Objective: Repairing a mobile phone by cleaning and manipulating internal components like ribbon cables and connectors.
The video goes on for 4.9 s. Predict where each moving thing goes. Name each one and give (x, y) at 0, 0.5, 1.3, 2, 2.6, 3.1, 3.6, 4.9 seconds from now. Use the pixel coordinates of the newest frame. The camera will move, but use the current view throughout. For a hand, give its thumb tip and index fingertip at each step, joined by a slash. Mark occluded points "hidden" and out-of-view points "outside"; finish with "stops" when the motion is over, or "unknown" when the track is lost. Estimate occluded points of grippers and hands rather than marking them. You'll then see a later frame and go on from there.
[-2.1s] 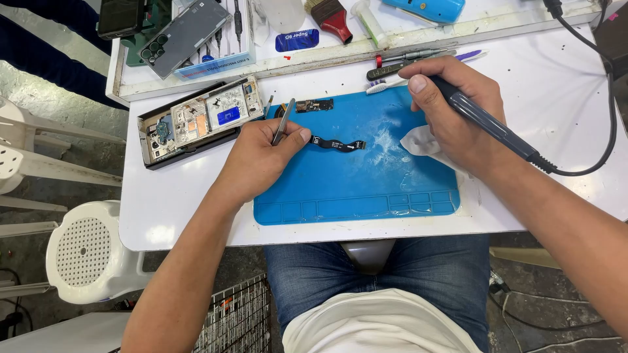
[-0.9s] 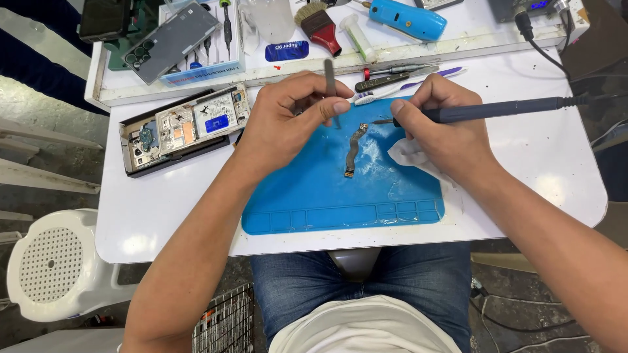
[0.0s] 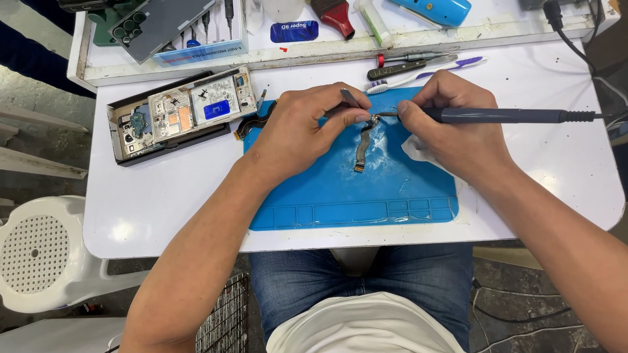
dark grey soldering iron: (486, 116) (493, 114) (500, 115) (513, 95) (499, 111) (484, 120) (484, 111) (481, 118)
metal tweezers: (354, 103) (333, 80) (341, 137) (354, 99) (346, 99) (358, 112) stops
short black ribbon cable: (363, 145) (363, 144) (368, 139) (354, 141) stops
left hand: (364, 115)/(371, 108) (346, 90)/(359, 89) (343, 148)/(333, 151) (361, 112)/(377, 96) (350, 104)/(364, 94) (362, 120)/(366, 115) stops
right hand: (400, 102)/(415, 117) (409, 92)/(420, 105) (420, 86)/(429, 85) (427, 83)/(447, 102) (417, 97)/(424, 96) (403, 114)/(417, 111) (407, 108)/(423, 126) (396, 118)/(410, 125)

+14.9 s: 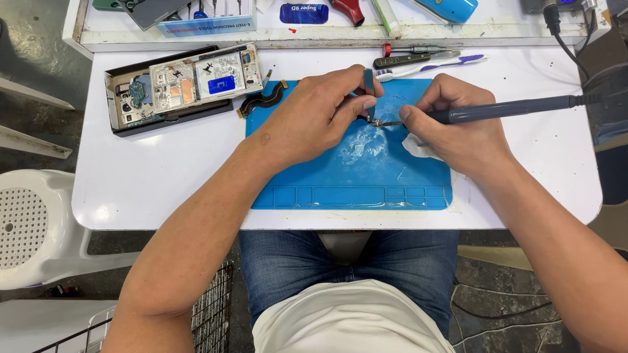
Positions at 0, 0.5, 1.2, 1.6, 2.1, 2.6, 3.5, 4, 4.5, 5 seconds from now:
dark grey soldering iron: (485, 112) (495, 110) (486, 106) (486, 107) (488, 106) (488, 106) (487, 107) (487, 106) (525, 88) (500, 122)
right hand: (400, 108)/(419, 120) (409, 97)/(430, 105) (405, 102)/(426, 119) (405, 100)/(424, 117) (405, 99)/(425, 116) (405, 100)/(424, 117) (404, 101)/(424, 116) (405, 101)/(424, 118) (438, 72)/(452, 89) (425, 106)/(431, 93)

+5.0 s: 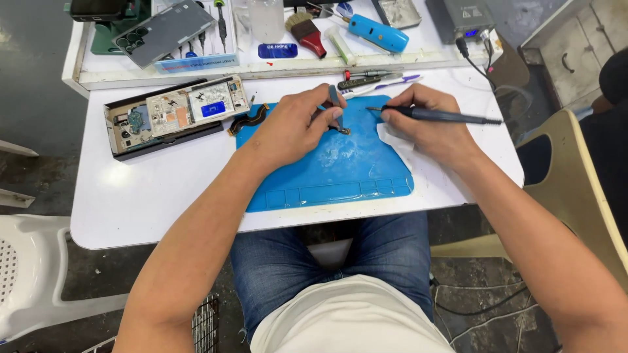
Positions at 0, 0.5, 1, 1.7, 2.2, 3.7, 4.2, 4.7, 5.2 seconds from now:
dark grey soldering iron: (437, 116) (453, 106) outside outside outside stops
metal tweezers: (336, 104) (337, 103) (334, 105) (332, 103) (331, 102) (331, 102) (332, 103) (321, 92) (319, 98)
white and purple toothbrush: (383, 86) (383, 86) (383, 86) (383, 86) (383, 86) (383, 86) (383, 86) (379, 91) (354, 24)
crumpled white tissue: (394, 138) (394, 138) (394, 138) (394, 138) (394, 138) (353, 125) (382, 119) stops
left hand: (339, 109)/(342, 108) (340, 109)/(344, 109) (339, 111)/(343, 110) (335, 111)/(340, 113) (334, 108)/(336, 111) (336, 107)/(335, 110) (334, 109)/(336, 110) (323, 101)/(321, 106) (324, 97)/(322, 104)
right hand: (384, 114)/(387, 104) (400, 111)/(396, 95) outside outside (387, 103)/(391, 108) (354, 119)/(353, 112) (394, 83)/(390, 81) (386, 89)/(385, 85) (373, 40)/(356, 25)

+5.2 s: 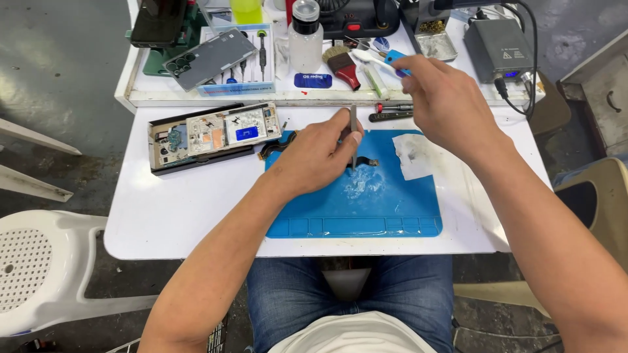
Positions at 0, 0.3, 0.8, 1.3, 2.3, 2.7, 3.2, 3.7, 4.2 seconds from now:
metal tweezers: (353, 135) (326, 107) (293, 8) (311, 44) (355, 128) (367, 135) (361, 139) (364, 146) (373, 145)
white and purple toothbrush: (394, 67) (349, 7) (343, 18) (341, 21) (437, 161) (427, 181) (409, 189) (399, 191) (388, 192)
left hand: (358, 135)/(356, 141) (329, 100)/(339, 109) (313, 9)/outside (314, 16)/outside (364, 130)/(363, 129) (373, 141)/(372, 135) (361, 143)/(371, 140) (366, 153)/(371, 151) (372, 157)/(376, 151)
right hand: (412, 82)/(395, 66) (362, 7)/(351, 6) (357, 17)/(341, 22) (351, 26)/(359, 44) (456, 165)/(452, 154) (438, 191)/(436, 174) (420, 196)/(417, 184) (409, 200)/(405, 184) (404, 209)/(397, 190)

